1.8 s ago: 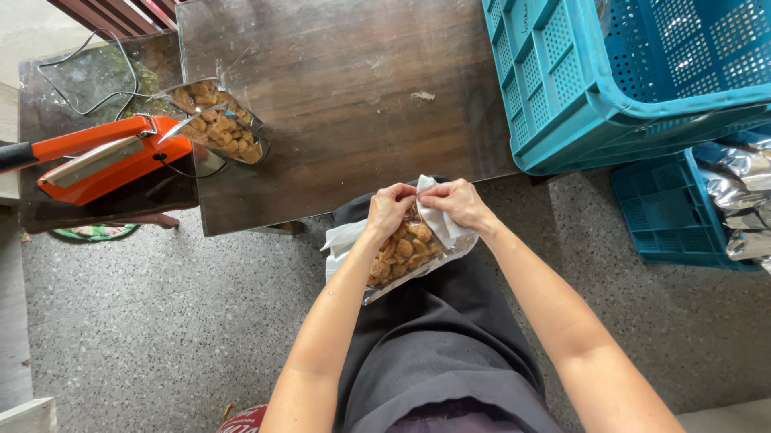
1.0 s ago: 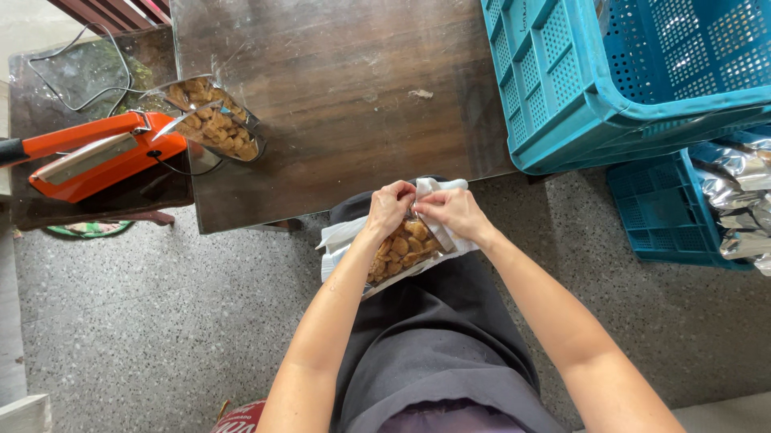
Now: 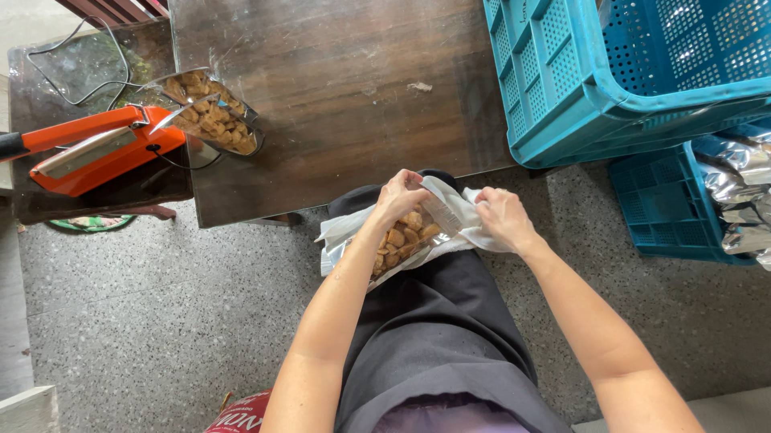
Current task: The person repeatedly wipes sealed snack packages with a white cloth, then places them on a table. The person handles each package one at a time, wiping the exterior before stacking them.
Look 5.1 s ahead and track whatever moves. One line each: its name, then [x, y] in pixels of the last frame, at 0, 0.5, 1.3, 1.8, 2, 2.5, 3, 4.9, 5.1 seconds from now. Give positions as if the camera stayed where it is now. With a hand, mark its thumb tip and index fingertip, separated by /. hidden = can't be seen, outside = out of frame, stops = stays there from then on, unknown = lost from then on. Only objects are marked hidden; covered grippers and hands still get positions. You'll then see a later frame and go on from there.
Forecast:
white cloth: [470, 225] [453, 226] [444, 233] [454, 214] [447, 214] [394, 233] [385, 228] [416, 220] [416, 220]
clear and foil snack pouch: [404, 237] [404, 239] [399, 248] [402, 245] [391, 254] [264, 36] [214, 63] [191, 60] [191, 60]
clear and foil snack pouch: hidden hidden hidden hidden hidden hidden hidden outside [484, 104]
left hand: [427, 194]/[418, 181] [426, 194]/[415, 176] [413, 190]/[412, 189] [418, 189]/[416, 187] [420, 207]/[424, 198] [202, 17]/outside [179, 42]/[187, 32] outside [521, 25]/outside
right hand: [477, 204]/[478, 197] [429, 213]/[430, 197] [423, 201]/[419, 195] [459, 238]/[459, 229] [451, 230]/[456, 225] [398, 228]/[395, 210] [405, 195]/[403, 180] outside [530, 10]/outside

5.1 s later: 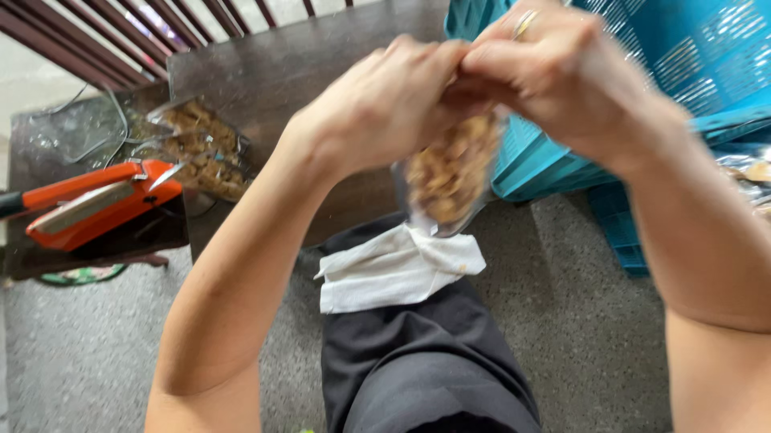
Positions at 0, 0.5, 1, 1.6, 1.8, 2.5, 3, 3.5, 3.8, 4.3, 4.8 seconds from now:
white cloth: [398, 269] [402, 254] [451, 266] [428, 265] [456, 250] [412, 252] [454, 231] [411, 236] [406, 253] [413, 224] [438, 245]
clear and foil snack pouch: [449, 166] [340, 268] [387, 259] [385, 261] [381, 259] [372, 263] [389, 261] [367, 288] [385, 268] [369, 279] [348, 301]
left hand: [474, 102]/[462, 71] [288, 251]/[295, 252] [347, 269]/[350, 265] [347, 283]/[351, 271] [342, 279]/[346, 267] [340, 281]/[345, 271] [342, 291]/[345, 285] [343, 317]/[347, 308] [342, 311]/[346, 306] [342, 307]/[348, 301] [355, 265]/[367, 260]
right hand: [480, 91]/[479, 66] [408, 255]/[427, 226] [480, 232]/[455, 228] [437, 224]/[442, 205] [539, 203]/[504, 202] [411, 229]/[411, 217] [495, 212]/[472, 193] [377, 257]/[370, 243] [433, 217]/[412, 213] [384, 250]/[381, 234] [510, 195]/[464, 203]

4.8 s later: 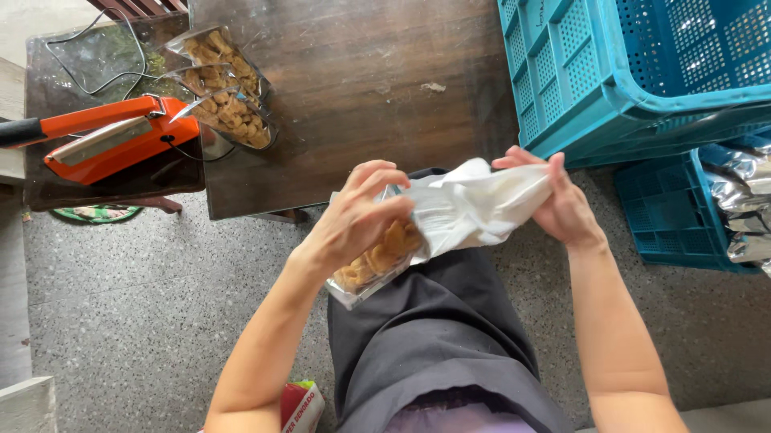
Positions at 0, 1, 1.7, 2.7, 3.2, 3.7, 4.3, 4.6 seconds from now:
white cloth: [470, 207] [464, 225] [463, 221] [479, 226] [465, 232] [462, 239] [467, 239] [468, 228]
clear and foil snack pouch: [376, 253] [416, 242] stops
left hand: [385, 218]/[399, 213] [425, 191]/[425, 186] [425, 192]/[425, 188] [446, 191]/[427, 188] [446, 198]/[439, 187] [430, 192]/[429, 190] [436, 188]/[434, 192] [440, 189]/[438, 192]
right hand: [553, 158]/[500, 166] [470, 237]/[466, 235] [474, 237]/[472, 236] [515, 211]/[500, 212] [470, 216]/[467, 203] [440, 208]/[443, 193] [452, 217]/[450, 213] [474, 241]/[479, 237]

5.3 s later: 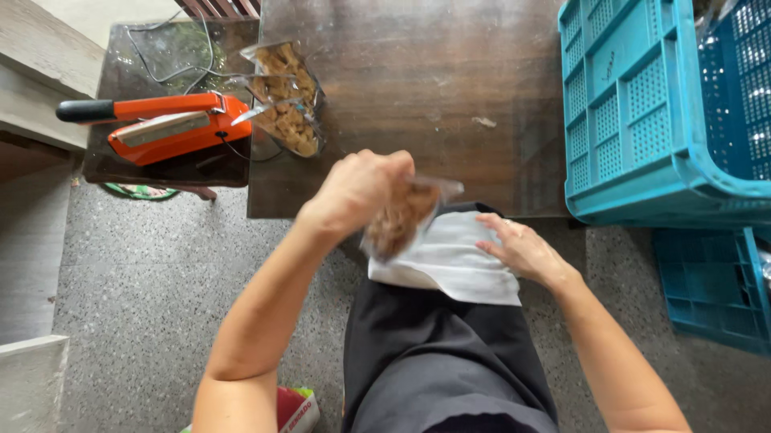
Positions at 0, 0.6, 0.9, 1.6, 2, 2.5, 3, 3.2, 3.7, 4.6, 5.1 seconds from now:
white cloth: [455, 259] [455, 259] [455, 259] [455, 259] [455, 259] [455, 259] [455, 259] [455, 259] [455, 259] [547, 274] [517, 233]
clear and foil snack pouch: [404, 216] [313, 34] [292, 41] stops
clear and foil snack pouch: hidden hidden hidden hidden [681, 38] [699, 31] outside [592, 132] [430, 220] [453, 245] [441, 248]
left hand: [392, 180]/[400, 175] [285, 8]/[297, 4] [262, 22]/[274, 18] [402, 12]/[401, 5] [575, 55]/outside [638, 73]/[697, 60] outside [615, 66]/[603, 59] [364, 200]/[381, 198] [402, 240]/[404, 227] [408, 242]/[412, 231]
right hand: [478, 245]/[480, 217] [464, 196]/[464, 179] [462, 188]/[462, 172] outside [707, 24]/[708, 11] [752, 5]/outside unknown

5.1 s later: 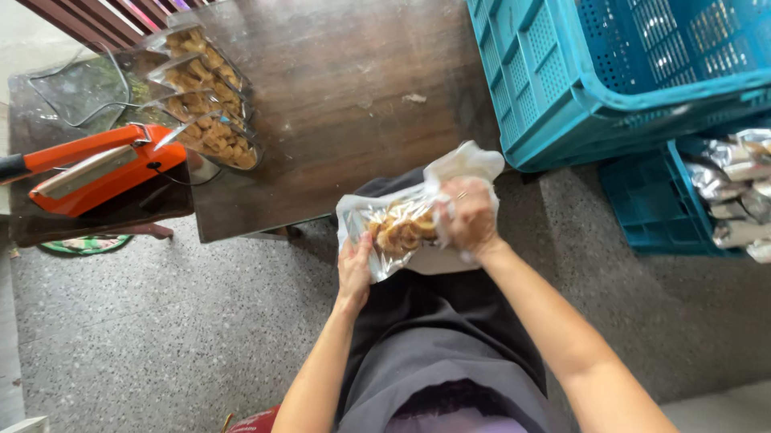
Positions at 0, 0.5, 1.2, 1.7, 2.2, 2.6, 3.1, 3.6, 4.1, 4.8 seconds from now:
white cloth: [458, 198] [440, 211] [505, 197] [443, 216] [490, 214] [443, 210] [502, 207] [465, 247] [458, 235] [457, 243]
clear and foil snack pouch: [400, 231] [377, 238] [423, 215] [386, 263] [423, 235] [391, 251] [409, 249] [419, 242] [407, 247] [403, 241]
left hand: [366, 232]/[369, 220] [374, 239]/[380, 230] [375, 240]/[380, 231] [371, 272]/[378, 263] [373, 261]/[378, 251] [371, 269]/[375, 258] [420, 224]/[437, 218] [442, 195]/[441, 186] [424, 197]/[424, 193] [424, 188]/[426, 184]
right hand: [436, 197]/[442, 186] [391, 252]/[389, 225] [571, 176]/[544, 160] [386, 266]/[393, 231] [520, 211]/[484, 203] [412, 239]/[405, 218] [582, 178]/[530, 165] [472, 242]/[466, 240] [448, 212]/[444, 206] [437, 196]/[434, 193]

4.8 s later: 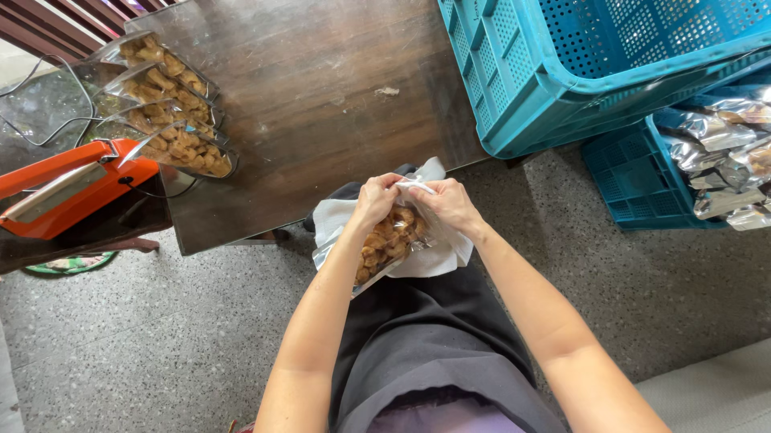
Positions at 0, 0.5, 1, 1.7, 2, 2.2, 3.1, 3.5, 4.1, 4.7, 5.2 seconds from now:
white cloth: [436, 241] [461, 239] [457, 240] [467, 240] [475, 233] [466, 241] [435, 244] [430, 253] [430, 253] [427, 257] [431, 252]
clear and foil snack pouch: [385, 241] [390, 240] [387, 241] [427, 233] [423, 233] [416, 239] [387, 256] [382, 263] [374, 267] [380, 252] [381, 252]
left hand: [403, 185]/[406, 180] [423, 185]/[404, 179] [430, 188]/[410, 186] [470, 185]/[458, 183] [470, 184]/[454, 186] [464, 189]/[454, 189] [420, 206]/[419, 200] [415, 211]/[417, 190] [394, 209]/[393, 198] [405, 195]/[402, 190] [404, 193]/[402, 190]
right hand: [415, 193]/[413, 190] [507, 210]/[494, 207] [475, 224]/[472, 203] [479, 198]/[476, 199] [502, 192]/[485, 187] [480, 200]/[469, 193] [432, 215]/[434, 206] [417, 224]/[426, 209] [411, 222]/[416, 208] [408, 215]/[415, 207] [411, 208]/[406, 193]

